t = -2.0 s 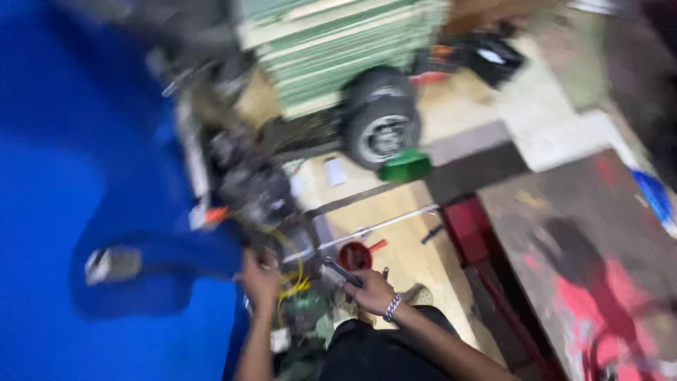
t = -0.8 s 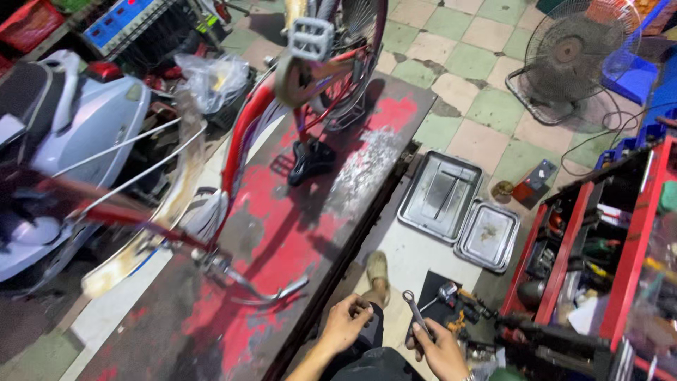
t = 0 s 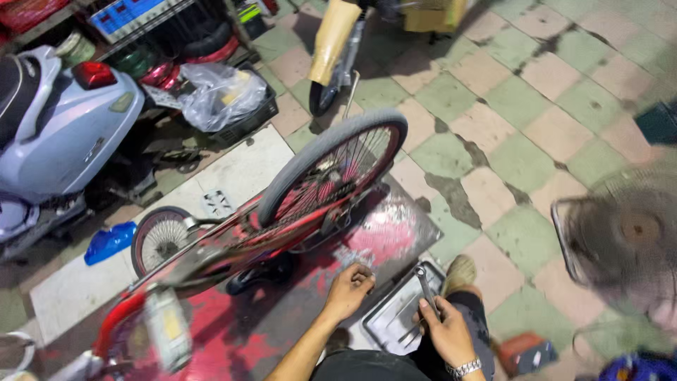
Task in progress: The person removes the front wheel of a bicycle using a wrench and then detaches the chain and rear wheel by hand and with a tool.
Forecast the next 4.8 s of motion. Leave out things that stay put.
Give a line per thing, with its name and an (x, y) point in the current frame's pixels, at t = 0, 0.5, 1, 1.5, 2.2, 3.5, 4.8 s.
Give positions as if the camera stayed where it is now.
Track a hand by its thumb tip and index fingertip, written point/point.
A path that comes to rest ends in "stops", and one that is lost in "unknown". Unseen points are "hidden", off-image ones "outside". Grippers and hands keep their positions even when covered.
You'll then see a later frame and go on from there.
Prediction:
steel combination wrench: (427, 292) (536, 164) (455, 74) (330, 64) (410, 142) (371, 190) (375, 178)
left hand: (372, 279)/(370, 278) (468, 167)/(465, 167) (422, 111)/(422, 115) (394, 39)/(384, 48) (410, 126)/(412, 131) (368, 191)/(374, 185) (373, 173)/(377, 164)
right hand: (422, 304)/(419, 315) (543, 171)/(533, 174) (465, 73)/(456, 77) (334, 57)/(342, 61) (376, 69)/(368, 80) (259, 206)/(250, 214) (245, 191)/(273, 200)

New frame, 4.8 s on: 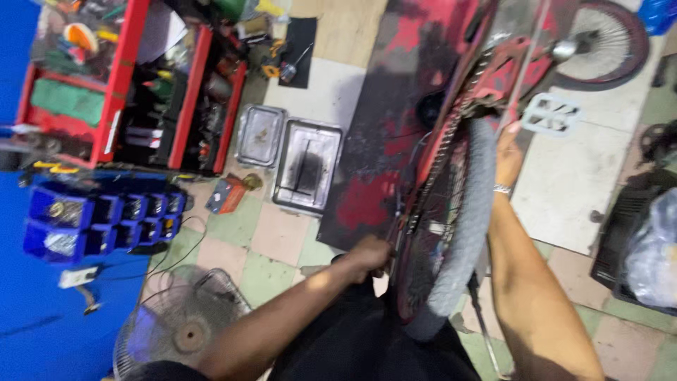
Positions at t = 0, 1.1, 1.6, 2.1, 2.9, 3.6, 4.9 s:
steel combination wrench: (389, 241) (376, 167) (372, 241) (374, 249) (377, 185) (377, 246) (370, 192)
left hand: (394, 244)/(397, 256) (385, 171)/(378, 165) (376, 251)/(377, 241) (372, 262)/(373, 255) (385, 176)/(380, 179) (375, 259)/(378, 250) (377, 187)/(376, 191)

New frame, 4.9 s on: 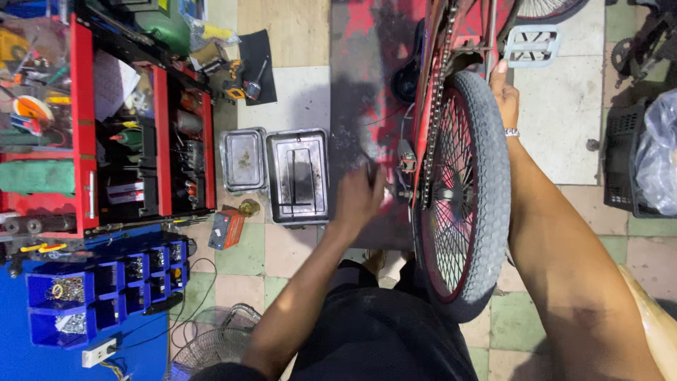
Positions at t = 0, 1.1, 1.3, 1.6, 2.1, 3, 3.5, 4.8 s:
steel combination wrench: (374, 176) (402, 153) (381, 160) (381, 221) (404, 226) (387, 226) (400, 223) (398, 230)
left hand: (381, 169)/(380, 174) (410, 138)/(399, 147) (384, 149)/(373, 143) (388, 217)/(386, 206) (407, 247)/(408, 239) (394, 237)/(393, 227) (411, 234)/(409, 223) (389, 232)/(403, 230)
right hand: (505, 61)/(470, 90) (503, 63)/(467, 92) (505, 62)/(469, 94) (506, 60)/(472, 93) (505, 61)/(469, 92) (507, 60)/(469, 88) (507, 63)/(468, 88) (407, 205)/(397, 192)

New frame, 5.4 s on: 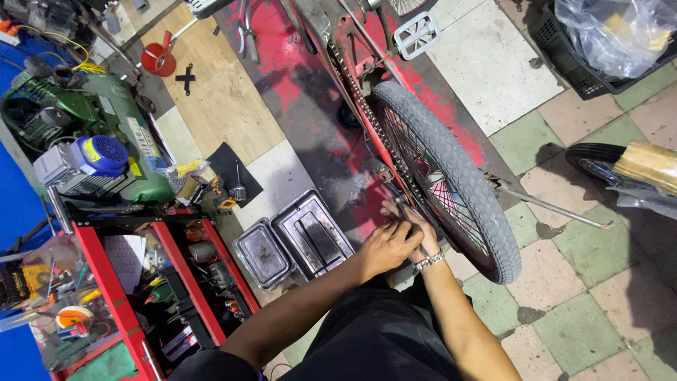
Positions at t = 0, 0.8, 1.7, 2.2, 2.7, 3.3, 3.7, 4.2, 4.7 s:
steel combination wrench: (414, 230) (374, 178) (420, 232) (378, 182) (414, 231) (384, 208) (372, 185) (416, 229) (383, 205)
left hand: (408, 246)/(419, 235) (377, 177)/(377, 181) (410, 241)/(420, 226) (378, 177)/(375, 179) (411, 246)/(419, 235) (390, 207)/(389, 202) (376, 186)/(374, 187) (413, 246)/(423, 236) (388, 206)/(384, 201)
right hand: (407, 210)/(393, 203) (409, 211)/(400, 204) (413, 211)/(396, 203) (418, 215)/(399, 206) (418, 215)/(397, 207) (423, 210)/(405, 204) (416, 213)/(394, 206) (421, 211)/(396, 203) (424, 213)/(400, 205)

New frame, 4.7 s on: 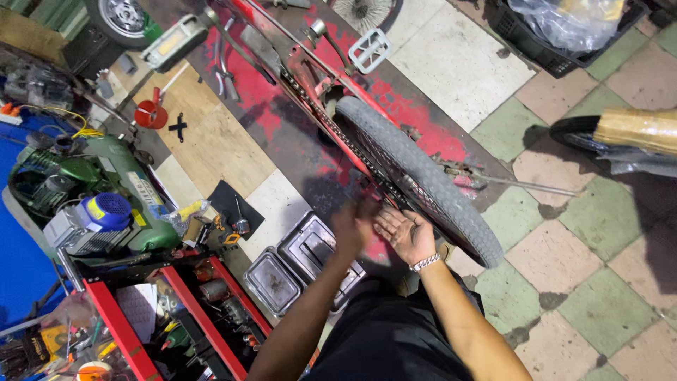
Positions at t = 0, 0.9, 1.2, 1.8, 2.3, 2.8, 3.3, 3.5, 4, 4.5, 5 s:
steel combination wrench: (365, 210) (339, 201) (329, 214) (393, 232) (385, 225) (352, 185) (385, 225) (389, 223) (352, 187) (345, 195) (398, 231)
left hand: (369, 209)/(365, 206) (334, 196)/(338, 200) (328, 211)/(330, 214) (392, 248)/(397, 230) (394, 254)/(392, 237) (350, 177)/(348, 188) (384, 229)/(386, 222) (385, 224)/(387, 214) (353, 182)/(353, 187) (349, 190)/(349, 192) (396, 239)/(406, 229)
right hand: (408, 211)/(384, 207) (401, 228)/(376, 227) (453, 333)/(435, 326) (393, 221)/(375, 208) (395, 217)/(385, 205) (392, 222)/(380, 206) (392, 220)/(377, 204) (395, 220)/(381, 206) (394, 220)/(381, 205) (391, 223)/(379, 209) (401, 216)/(384, 208)

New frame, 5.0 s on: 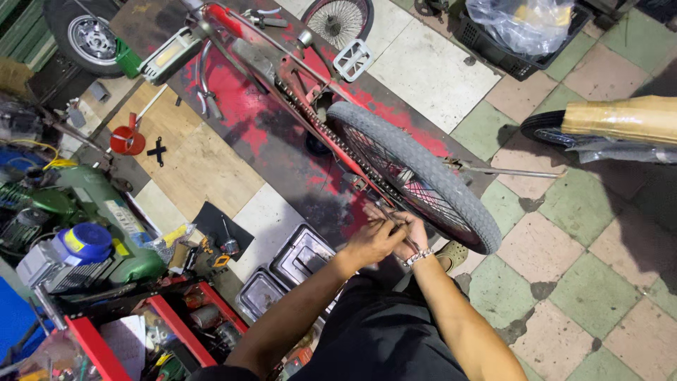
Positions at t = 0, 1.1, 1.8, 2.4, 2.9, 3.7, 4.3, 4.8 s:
steel combination wrench: (397, 228) (401, 234) (397, 223) (402, 225) (355, 198) (374, 212) (380, 236) (353, 203)
left hand: (396, 236)/(405, 225) (398, 221)/(395, 226) (392, 210)/(387, 216) (391, 217)/(384, 213) (345, 192)/(344, 191) (369, 206)/(375, 210) (389, 241)/(381, 233) (336, 189)/(343, 192)
right hand: (396, 215)/(380, 208) (413, 252)/(408, 238) (403, 234)/(402, 226) (411, 245)/(409, 232) (373, 242)/(371, 210) (399, 258)/(395, 236) (386, 219)/(379, 230) (411, 250)/(402, 255)

